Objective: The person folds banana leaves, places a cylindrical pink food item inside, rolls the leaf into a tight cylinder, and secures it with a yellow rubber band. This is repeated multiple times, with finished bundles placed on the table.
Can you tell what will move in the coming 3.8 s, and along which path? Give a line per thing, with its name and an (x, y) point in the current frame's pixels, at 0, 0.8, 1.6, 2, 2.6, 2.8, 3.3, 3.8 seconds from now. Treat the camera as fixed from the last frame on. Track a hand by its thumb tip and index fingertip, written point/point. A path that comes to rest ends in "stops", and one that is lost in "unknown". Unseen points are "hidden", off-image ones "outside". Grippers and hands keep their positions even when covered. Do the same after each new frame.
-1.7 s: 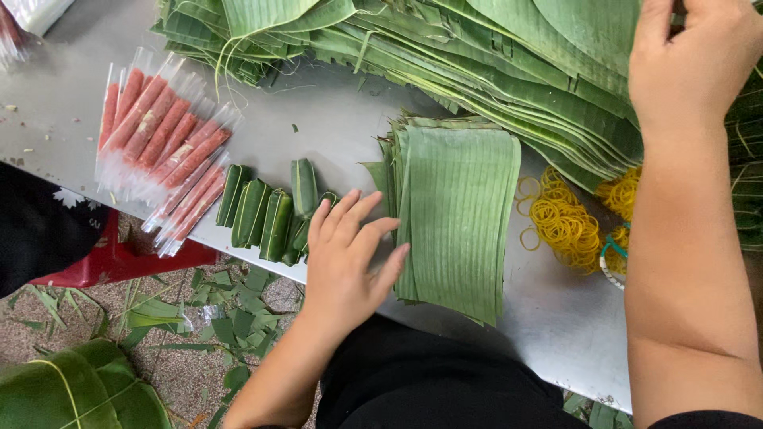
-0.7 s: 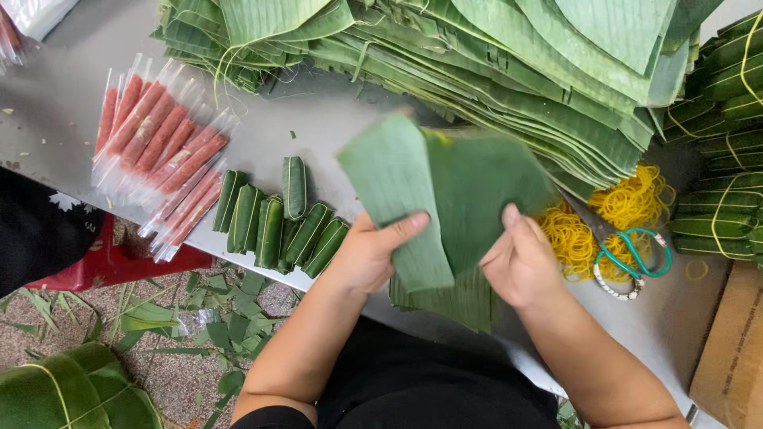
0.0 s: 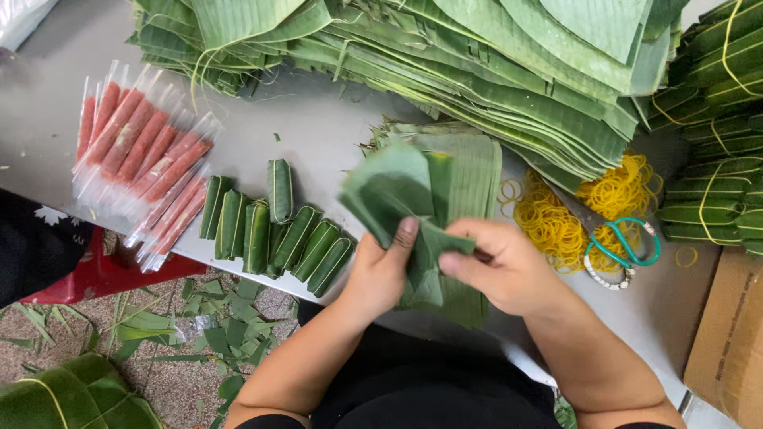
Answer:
torn banana leaf piece: (403, 214) (372, 197) (426, 197) (449, 269) (442, 288) (444, 273) (442, 207) (440, 207)
pink sausage in plastic sleeve: (163, 207) (163, 207) (163, 207) (163, 207) (163, 207) (163, 207) (181, 195) (160, 222)
left hand: (409, 218)/(428, 223) (394, 228)/(409, 208) (412, 222)/(438, 207) (424, 246)/(445, 229) (445, 298)/(442, 285) (433, 286)/(435, 266) (199, 213)/(179, 199) (180, 209)/(157, 186)
right hand: (442, 262)/(438, 259) (469, 185)/(470, 160) (434, 293)/(434, 232) (457, 275)/(449, 249) (437, 267)/(467, 268) (438, 284)/(436, 263) (440, 263)/(419, 237) (436, 267)/(419, 239)

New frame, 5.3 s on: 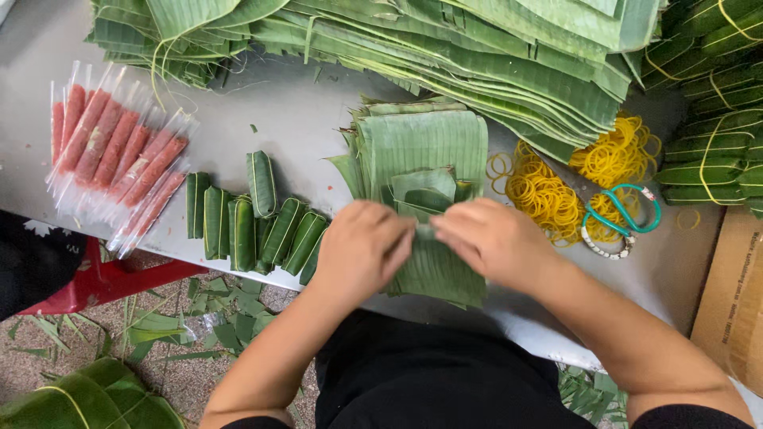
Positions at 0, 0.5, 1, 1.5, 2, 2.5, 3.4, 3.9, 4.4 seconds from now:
torn banana leaf piece: (423, 199) (427, 209) (410, 233) hidden hidden hidden hidden hidden hidden
rectangular banana leaf wrapper: (423, 161) (423, 161) (431, 191) (432, 203) (433, 193) (429, 174) (424, 245) (409, 231) (427, 245)
left hand: (410, 235)/(411, 218) (416, 226)/(412, 208) (414, 299)/(420, 284) (429, 214)/(420, 199) (423, 226)/(417, 211) (420, 206)/(418, 181) (443, 259)/(440, 216) (429, 245)/(424, 195) (442, 287)/(432, 192)
right hand: (436, 239)/(431, 219) (435, 229)/(435, 205) (441, 243)/(429, 222) (452, 220)/(474, 201) (443, 231)/(438, 205) (442, 202)/(439, 177) (460, 223)/(432, 178) (427, 293)/(406, 229) (443, 281)/(429, 227)

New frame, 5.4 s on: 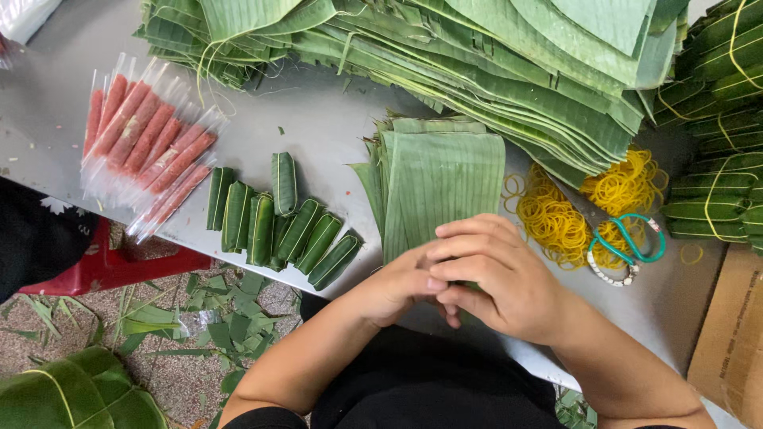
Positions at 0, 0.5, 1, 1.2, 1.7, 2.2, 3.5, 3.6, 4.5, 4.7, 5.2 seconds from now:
rectangular banana leaf wrapper: (465, 284) (458, 288) (463, 287) (444, 275) (447, 268) (433, 245) (449, 256) (453, 280) (261, 221) (281, 207) (212, 205)
yellow rubber band: hidden hidden hidden hidden (473, 246) (440, 243) (470, 276) (483, 290) hidden hidden hidden
bunch of leaf-wrapped rolls: (278, 228) (278, 228) (278, 228) (278, 228) (278, 228) (278, 228) (278, 228) (278, 228) (274, 233) (284, 227) (247, 222)
left hand: (441, 282)/(471, 263) (436, 312)/(465, 254) (466, 319)/(453, 242) (450, 317)/(425, 226) (438, 329)/(443, 212) (433, 278)/(420, 185) (466, 300)/(444, 199) (459, 330)/(464, 222) (273, 219)/(217, 181) (300, 216)/(239, 177) (245, 201)/(186, 177)
right hand: (436, 297)/(435, 271) (475, 259)/(465, 248) (487, 253)/(460, 242) (511, 204)/(517, 192) (487, 250)/(487, 248) (474, 321)/(468, 308) (468, 294)/(444, 237) (482, 293)/(446, 239) (349, 260)/(324, 245) (366, 258)/(345, 238) (332, 250)/(327, 246)

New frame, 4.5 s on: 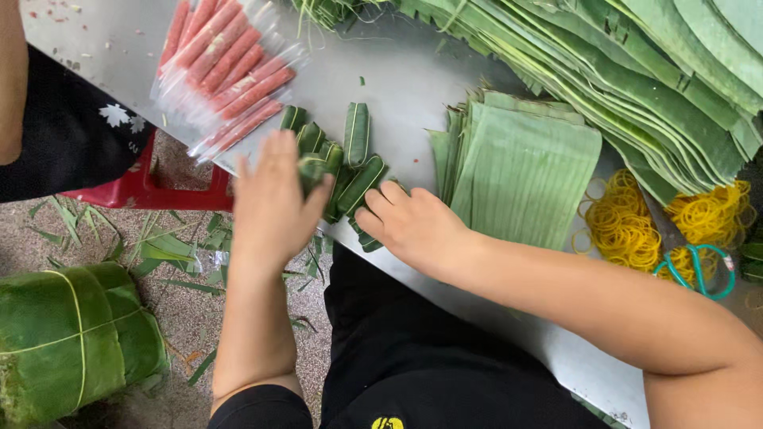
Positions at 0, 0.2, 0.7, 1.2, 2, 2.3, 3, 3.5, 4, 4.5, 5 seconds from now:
rectangular banana leaf wrapper: (312, 173) (332, 165) (268, 147) (315, 161) hidden hidden hidden hidden hidden hidden hidden
bunch of leaf-wrapped rolls: (340, 185) (347, 181) (315, 168) (333, 174) (384, 136) (425, 152) (504, 205) (509, 223) (381, 302) (338, 287) (343, 281)
left hand: (323, 174)/(280, 123) (347, 178)/(297, 124) (299, 150)/(250, 112) (334, 185)/(292, 121) (376, 136)/(356, 101) (413, 172)/(367, 86) (488, 309)/(462, 135) (495, 299)/(488, 150) (399, 301)/(331, 258) (375, 307)/(294, 273) (373, 302)/(294, 266)
right hand: (387, 232)/(366, 211) (402, 234)/(386, 210) (372, 218)/(367, 213) (388, 249)/(358, 196) (395, 135)/(419, 67) (440, 212)/(456, 61) (480, 288)/(587, 150) (490, 283)/(551, 166) (411, 301)/(358, 210) (406, 270)/(393, 239) (617, 214)/(619, 212)

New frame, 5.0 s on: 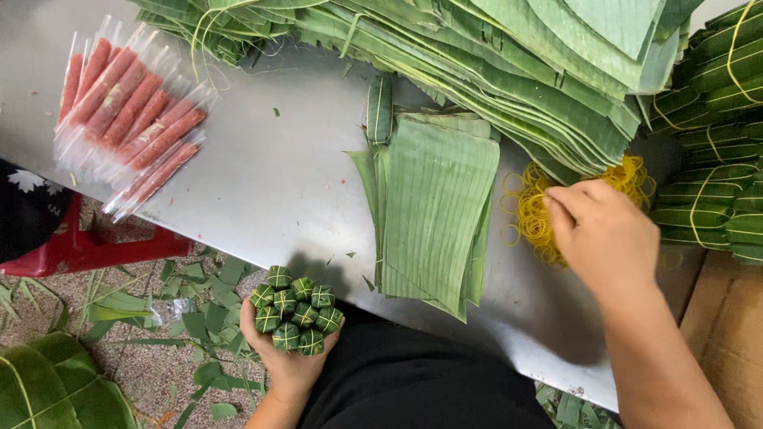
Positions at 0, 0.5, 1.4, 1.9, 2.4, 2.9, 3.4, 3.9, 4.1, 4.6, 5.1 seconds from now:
bunch of leaf-wrapped rolls: (296, 311) (300, 295) (327, 279) (323, 295) (317, 224) (318, 213) (315, 219) (336, 225) (345, 208) (307, 193) (303, 231)
yellow rubber band: hidden (333, 245) (313, 305) (370, 306) hidden hidden hidden hidden hidden hidden hidden
left hand: (339, 324)/(248, 304) (338, 320)/(245, 288) (362, 309)/(285, 274) (363, 303)/(279, 300) (359, 275)/(250, 232) (319, 267)/(322, 238) (329, 253)/(301, 279) (352, 253)/(350, 187) (371, 247)/(337, 171) (333, 236)/(281, 156) (330, 262)/(287, 199)
right hand: (548, 200)/(550, 197) (351, 249)/(344, 240) (356, 314)/(358, 314) (352, 259)/(330, 259) (374, 205)/(332, 181) (363, 227)/(344, 210) (341, 227)/(368, 214) (351, 267)/(358, 244) (357, 214)/(391, 207) (332, 240)/(308, 146) (334, 271)/(267, 215)

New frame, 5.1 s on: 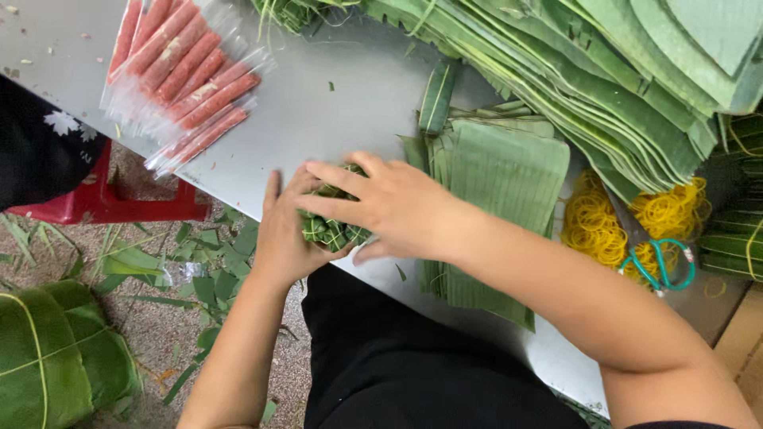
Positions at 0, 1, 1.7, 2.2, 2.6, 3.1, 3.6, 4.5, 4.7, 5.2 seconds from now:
bunch of leaf-wrapped rolls: (334, 212) outside hidden hidden hidden hidden hidden hidden hidden hidden
broad banana leaf piece: hidden (689, 5) (689, 5) (675, 1) (648, 25) (411, 132) (465, 140) (481, 232) (371, 155) (360, 191)
left hand: (354, 246)/(321, 177) (515, 282)/(518, 208) (432, 255)/(434, 231) (466, 297)/(476, 274) (472, 268)/(479, 248) (406, 168)/(408, 142) (404, 180)/(428, 169) (430, 214)/(422, 213) (391, 166)/(409, 180) (372, 199)/(374, 180)
right hand: (361, 255)/(305, 191) (741, 241)/outside unknown

